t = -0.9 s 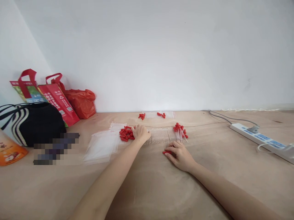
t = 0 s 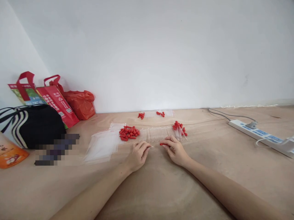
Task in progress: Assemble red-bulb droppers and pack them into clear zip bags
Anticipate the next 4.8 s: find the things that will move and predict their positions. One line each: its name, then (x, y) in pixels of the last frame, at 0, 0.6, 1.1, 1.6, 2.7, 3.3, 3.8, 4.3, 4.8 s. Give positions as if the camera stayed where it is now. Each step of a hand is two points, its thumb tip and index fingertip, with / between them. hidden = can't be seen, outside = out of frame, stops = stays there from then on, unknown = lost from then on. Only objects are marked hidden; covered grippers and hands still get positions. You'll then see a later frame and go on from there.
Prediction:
red rubber bulb: (163, 144) (161, 149) (161, 151) (161, 154) (161, 153) (168, 128) (186, 125) stops
clear glass dropper tube: (152, 146) (154, 150) (155, 151) (156, 154) (155, 153) (162, 140) (189, 133) hidden hidden
left hand: (148, 148)/(152, 148) (151, 150)/(153, 151) (152, 152)/(155, 152) (151, 154)/(157, 155) (151, 154)/(153, 157) (152, 154)/(156, 147) (151, 154)/(153, 153) stops
right hand: (165, 145)/(160, 144) (160, 151)/(157, 151) (160, 153)/(155, 153) (159, 157)/(158, 157) (158, 156)/(158, 156) (167, 132)/(165, 125) (186, 128)/(186, 129) (183, 130)/(186, 132) (185, 129)/(185, 132)

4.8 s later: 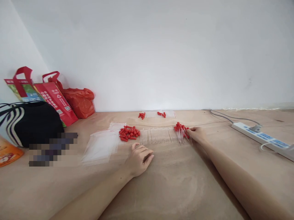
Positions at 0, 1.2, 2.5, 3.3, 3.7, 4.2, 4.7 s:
red rubber bulb: hidden (170, 150) (162, 151) (162, 155) (163, 158) (163, 158) (162, 155)
left hand: (152, 155)/(154, 155) (150, 133)/(147, 132) (148, 151)/(155, 151) (148, 154)/(156, 153) (149, 156)/(157, 155) (150, 156)/(158, 155) (154, 156)/(157, 154)
right hand: (187, 130)/(187, 133) (170, 152)/(166, 151) (162, 153)/(158, 153) (161, 157)/(158, 156) (160, 160)/(157, 159) (157, 159)/(157, 159) (160, 157)/(158, 155)

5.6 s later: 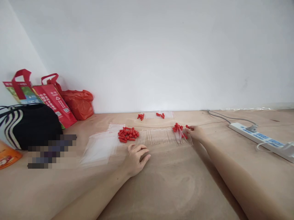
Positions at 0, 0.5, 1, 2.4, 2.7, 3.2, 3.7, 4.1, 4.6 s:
red rubber bulb: hidden hidden hidden (170, 148) (164, 151) (163, 153) (162, 156) (161, 157) (160, 155)
clear glass dropper tube: hidden hidden hidden (153, 146) (155, 151) (156, 154) stops
left hand: (148, 155)/(150, 153) (148, 155)/(150, 155) (148, 155)/(149, 155) (149, 147)/(150, 149) (149, 151)/(153, 151) (149, 154)/(155, 154) (149, 156)/(156, 155) stops
right hand: (186, 129)/(186, 129) (185, 135)/(188, 137) (187, 134)/(189, 140) (170, 149)/(164, 148) (164, 153)/(160, 152) (161, 156)/(159, 155) (162, 158)/(158, 158) (159, 159)/(158, 159) (159, 159)/(156, 155)

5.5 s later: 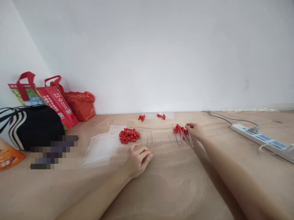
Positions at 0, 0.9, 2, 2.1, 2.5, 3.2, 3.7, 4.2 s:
red rubber bulb: (188, 125) (188, 131) stops
red rubber bulb: hidden (184, 137) (171, 150) (171, 150) (170, 148) (165, 149) (162, 152) (163, 155)
left hand: (150, 155)/(153, 156) (150, 155)/(151, 159) (144, 148)/(144, 149) (146, 144)/(145, 144) (151, 136)/(147, 136) (150, 152)/(150, 154) (149, 152)/(152, 153) (148, 156)/(155, 154)
right hand: (186, 126)/(185, 125) (186, 137)/(184, 138) (173, 154)/(172, 152) (170, 154)/(171, 150) (170, 150)/(169, 150) (166, 151)/(161, 149) (164, 155)/(157, 151) (163, 157)/(158, 156)

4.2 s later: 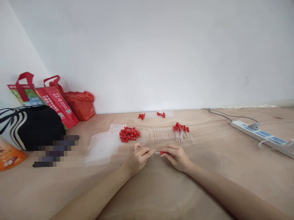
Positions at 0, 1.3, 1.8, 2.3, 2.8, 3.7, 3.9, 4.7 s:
red rubber bulb: (163, 153) (163, 157) (182, 116) (184, 125) hidden hidden hidden hidden
clear glass dropper tube: (156, 153) (156, 157) (181, 130) (187, 135) hidden hidden hidden hidden
glass dropper with red bulb: hidden hidden hidden hidden hidden (215, 153) (212, 148) (192, 135)
left hand: (149, 154)/(155, 152) (151, 156)/(157, 155) (150, 153)/(153, 145) (150, 152)/(153, 149) (150, 153)/(153, 150) (150, 153)/(152, 153) stops
right hand: (163, 154)/(158, 154) (159, 158)/(158, 158) (179, 120)/(179, 117) (182, 126)/(183, 123) (177, 132)/(178, 125) (214, 137)/(215, 134) (214, 134)/(219, 133) (193, 131)/(190, 131)

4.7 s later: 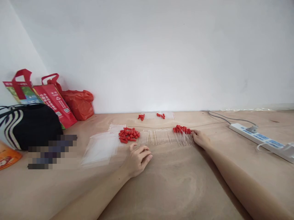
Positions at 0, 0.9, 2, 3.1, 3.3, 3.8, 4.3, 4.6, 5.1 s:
red rubber bulb: hidden hidden hidden (149, 158) (149, 158) (148, 158) (149, 150) stops
clear glass dropper tube: hidden hidden hidden hidden hidden (185, 129) (156, 150) stops
left hand: (149, 155)/(152, 156) (150, 156)/(152, 156) (144, 147)/(144, 148) (148, 161)/(151, 156) (149, 159)/(151, 157) (149, 159)/(151, 156) (148, 151)/(152, 149) (149, 151)/(152, 152) (150, 152)/(152, 152)
right hand: (193, 133)/(189, 133) (176, 132)/(176, 138) (175, 133)/(176, 135) (184, 131)/(186, 133) (185, 134)/(187, 136) (184, 130)/(187, 133) (162, 154)/(155, 150) (162, 152)/(156, 151) (161, 154)/(156, 154)

